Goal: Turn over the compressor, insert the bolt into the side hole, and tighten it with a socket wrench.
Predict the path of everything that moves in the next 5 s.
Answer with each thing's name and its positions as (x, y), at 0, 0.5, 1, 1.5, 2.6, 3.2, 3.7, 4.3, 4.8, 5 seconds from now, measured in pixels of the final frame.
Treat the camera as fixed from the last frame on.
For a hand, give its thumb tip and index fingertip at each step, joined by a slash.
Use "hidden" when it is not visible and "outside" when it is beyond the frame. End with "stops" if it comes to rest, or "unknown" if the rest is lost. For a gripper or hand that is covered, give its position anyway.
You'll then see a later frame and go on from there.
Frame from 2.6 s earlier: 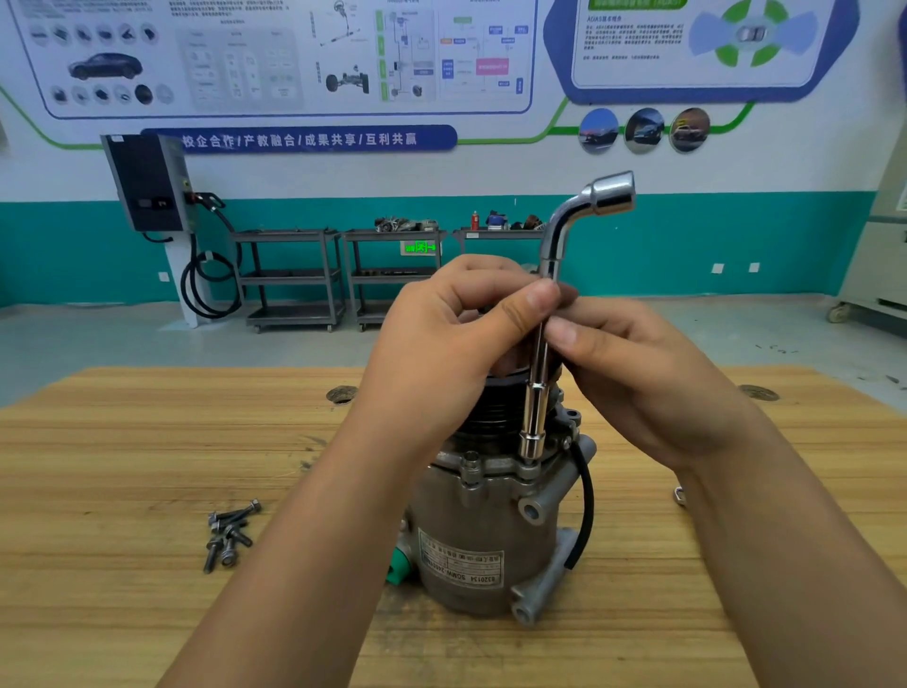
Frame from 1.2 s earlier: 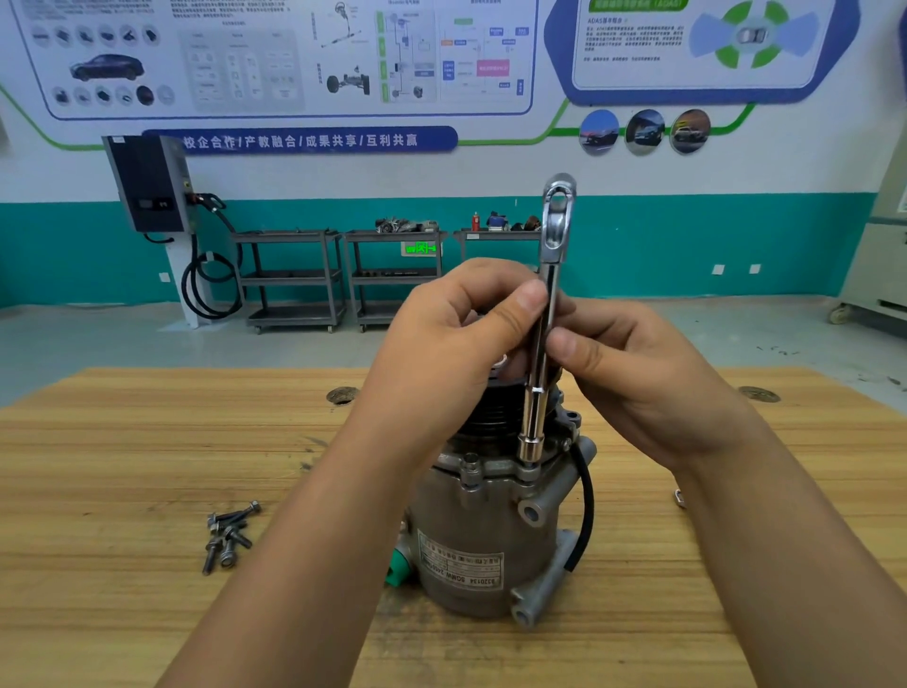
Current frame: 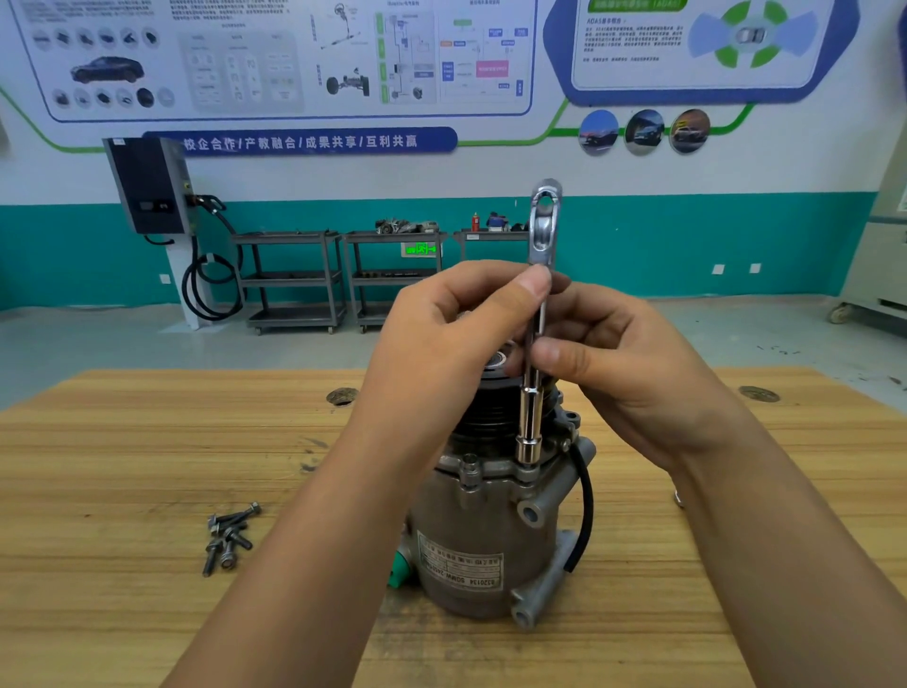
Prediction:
left hand: (540, 283)/(567, 286) (559, 303)/(562, 290) (541, 286)/(572, 298) (533, 289)/(570, 287) (543, 276)/(584, 288) (566, 295)/(573, 289) (564, 296)/(575, 295) (554, 297)/(570, 278) (580, 307)/(574, 288) (573, 303)/(572, 297)
right hand: (528, 350)/(509, 320) (521, 363)/(492, 311) (531, 327)/(491, 310) (539, 345)/(501, 294) (538, 329)/(496, 314) (534, 343)/(502, 333) (526, 360)/(500, 329) (542, 339)/(506, 324) (516, 368)/(501, 333) (514, 371)/(501, 333)

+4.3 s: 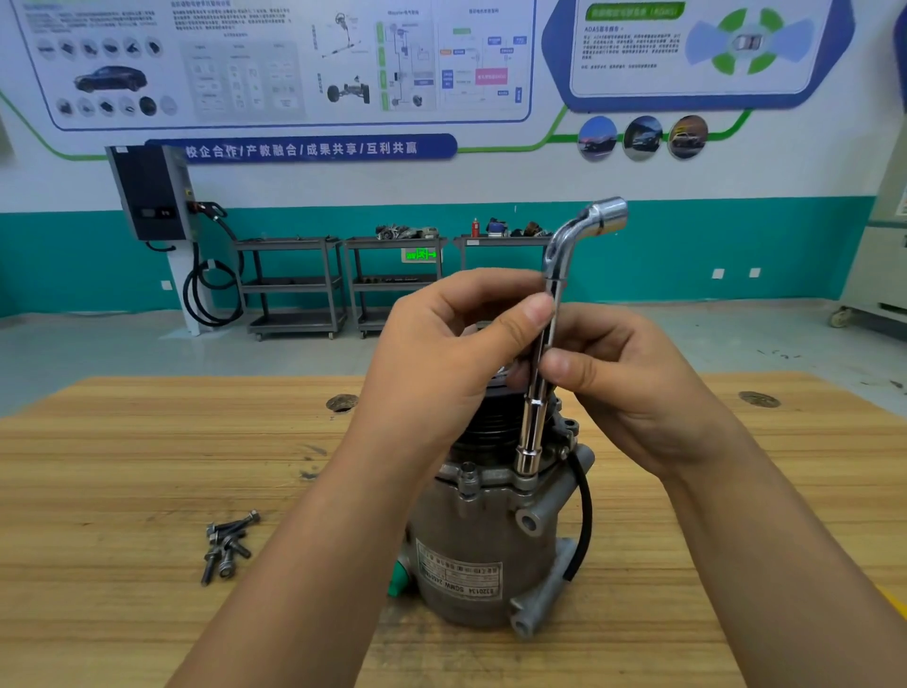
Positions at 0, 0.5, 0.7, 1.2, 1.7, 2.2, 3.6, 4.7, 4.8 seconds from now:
chrome L-shaped socket wrench: (543, 340) (541, 341) (542, 343) (536, 343) (540, 343) (533, 343) (538, 343) (532, 304) (578, 226)
left hand: (550, 308)/(566, 288) (575, 318)/(570, 298) (569, 314)/(568, 308) (539, 300)/(572, 304) (574, 316)/(569, 308) (566, 315)/(559, 308) (566, 310)/(559, 300) (582, 269)/(588, 176) (644, 245)/(640, 182)
right hand: (538, 350)/(503, 334) (513, 378)/(498, 342) (511, 381)/(498, 342) (538, 354)/(495, 341) (522, 357)/(495, 331) (498, 380)/(499, 342) (512, 371)/(487, 327) (520, 348)/(498, 345) (514, 350)/(501, 346)

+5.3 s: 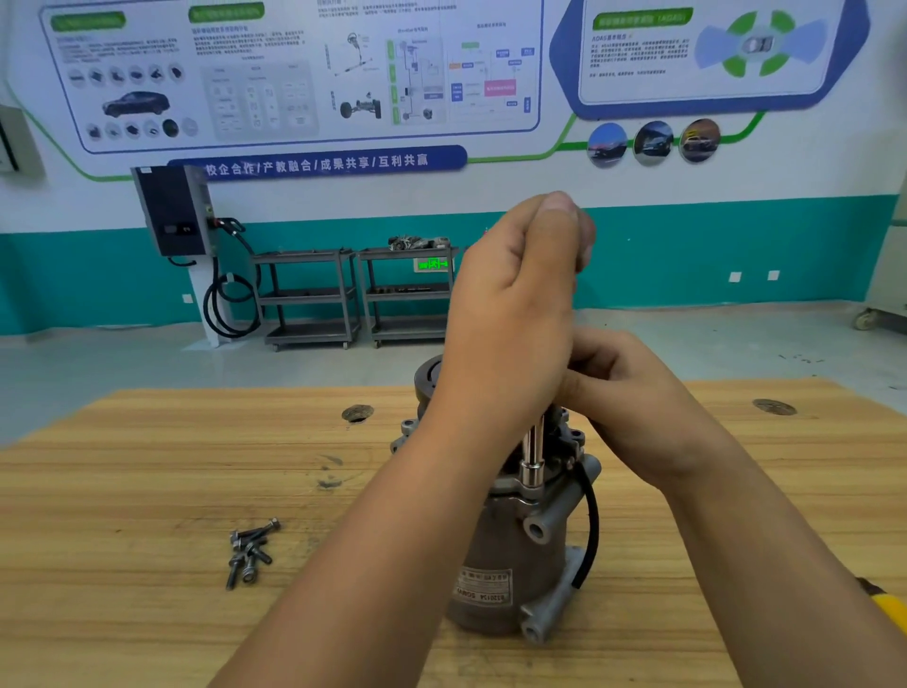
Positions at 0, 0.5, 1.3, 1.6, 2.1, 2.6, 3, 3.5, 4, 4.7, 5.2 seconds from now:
chrome L-shaped socket wrench: (534, 426) (573, 325) (614, 421) (638, 422) (639, 428) (626, 470) (617, 489) (622, 495) (623, 493) (611, 493) (656, 437)
grey metal compressor with pulley: (500, 511) (500, 511) (492, 497) (499, 497) (509, 499) (494, 491) stops
left hand: (567, 202)/(585, 261) (517, 516)/(375, 414) (548, 563)/(417, 471) (521, 563)/(426, 448) (462, 500)/(448, 458) (417, 472)/(435, 456) (339, 477)/(341, 465) (263, 534)/(274, 520) (327, 456)/(325, 459) (490, 443)/(483, 427) (516, 447)/(505, 426)
right hand: (513, 381)/(498, 370) (561, 317)/(546, 336) (568, 387)/(556, 404) (583, 386)/(574, 411) (592, 375)/(573, 397) (596, 418)/(574, 424) (595, 445)/(580, 431) (596, 451)/(581, 438) (595, 448)/(581, 437) (582, 447)/(567, 437) (670, 374)/(631, 397)

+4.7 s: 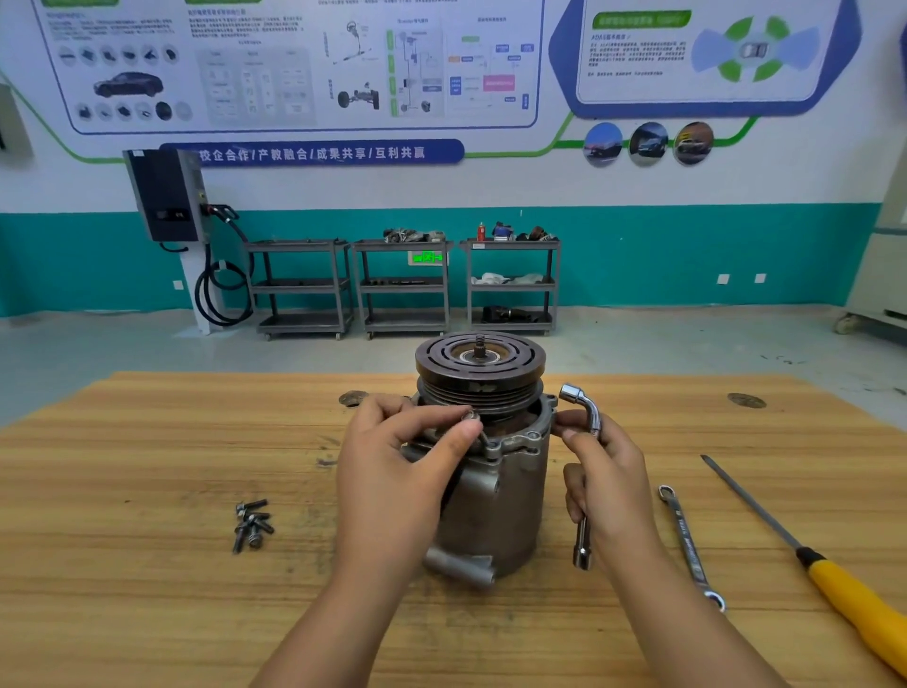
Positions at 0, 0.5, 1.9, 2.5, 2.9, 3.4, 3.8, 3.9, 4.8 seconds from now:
chrome L-shaped socket wrench: (588, 468) (627, 416) (503, 321) (495, 326) stops
short steel bolt: (472, 417) (486, 418) hidden (490, 442) stops
left hand: (480, 417)/(474, 403) (503, 420)/(494, 402) (506, 440)/(493, 439) (455, 307)/(455, 294) (523, 308)/(530, 287) (518, 306)/(524, 311) (501, 300)/(524, 303) (504, 302)/(517, 301) (496, 291)/(525, 301)
right hand: (563, 428)/(550, 418) (642, 361)/(606, 380) (504, 268)/(490, 243) (491, 337)/(472, 323) (476, 354)/(465, 300) (481, 353)/(465, 318) (495, 359)/(472, 334) stops

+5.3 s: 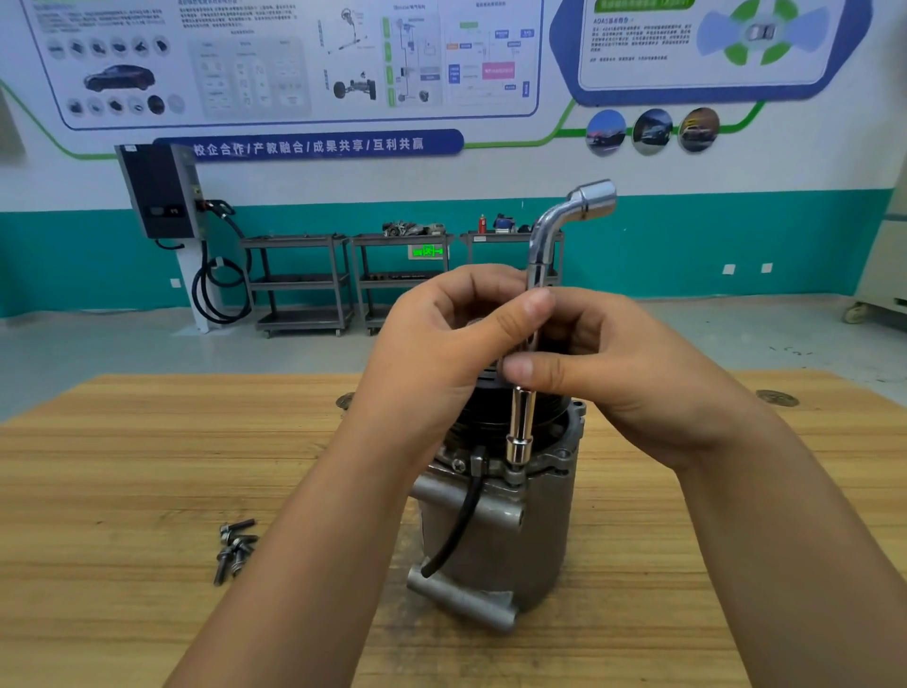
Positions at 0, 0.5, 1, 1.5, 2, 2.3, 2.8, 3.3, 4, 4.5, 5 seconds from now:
left hand: (541, 302)/(541, 298) (524, 290)/(560, 296) (549, 303)/(541, 294) (544, 293)/(549, 302) (527, 287)/(560, 286) (540, 295)/(564, 294) (525, 274)/(572, 295) (541, 288)/(557, 295) (543, 283)/(537, 273) (541, 295)/(558, 299) (549, 289)/(570, 289)
right hand: (501, 369)/(475, 328) (524, 357)/(489, 345) (509, 365)/(482, 330) (522, 347)/(484, 323) (516, 365)/(500, 337) (508, 372)/(485, 312) (530, 365)/(493, 328) (508, 374)/(486, 331) (516, 372)/(491, 351) (521, 362)/(487, 340) (521, 364)/(494, 337)

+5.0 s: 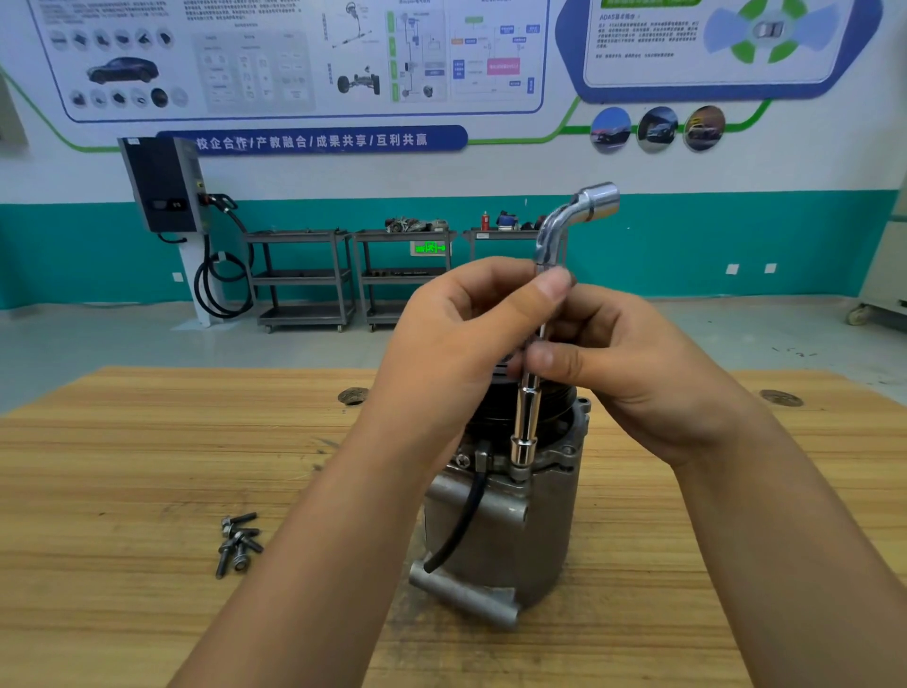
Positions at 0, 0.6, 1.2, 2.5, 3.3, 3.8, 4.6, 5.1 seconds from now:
left hand: (558, 284)/(578, 284) (539, 280)/(580, 296) (562, 295)/(565, 286) (551, 291)/(577, 287) (556, 280)/(579, 289) (553, 277)/(567, 301) (467, 187)/(558, 258) (541, 238)/(588, 280)
right hand: (528, 359)/(501, 332) (535, 352)/(494, 320) (528, 367)/(505, 332) (511, 361)/(486, 320) (533, 362)/(499, 348) (511, 367)/(509, 357) (499, 385)/(482, 361) (508, 380)/(478, 356)

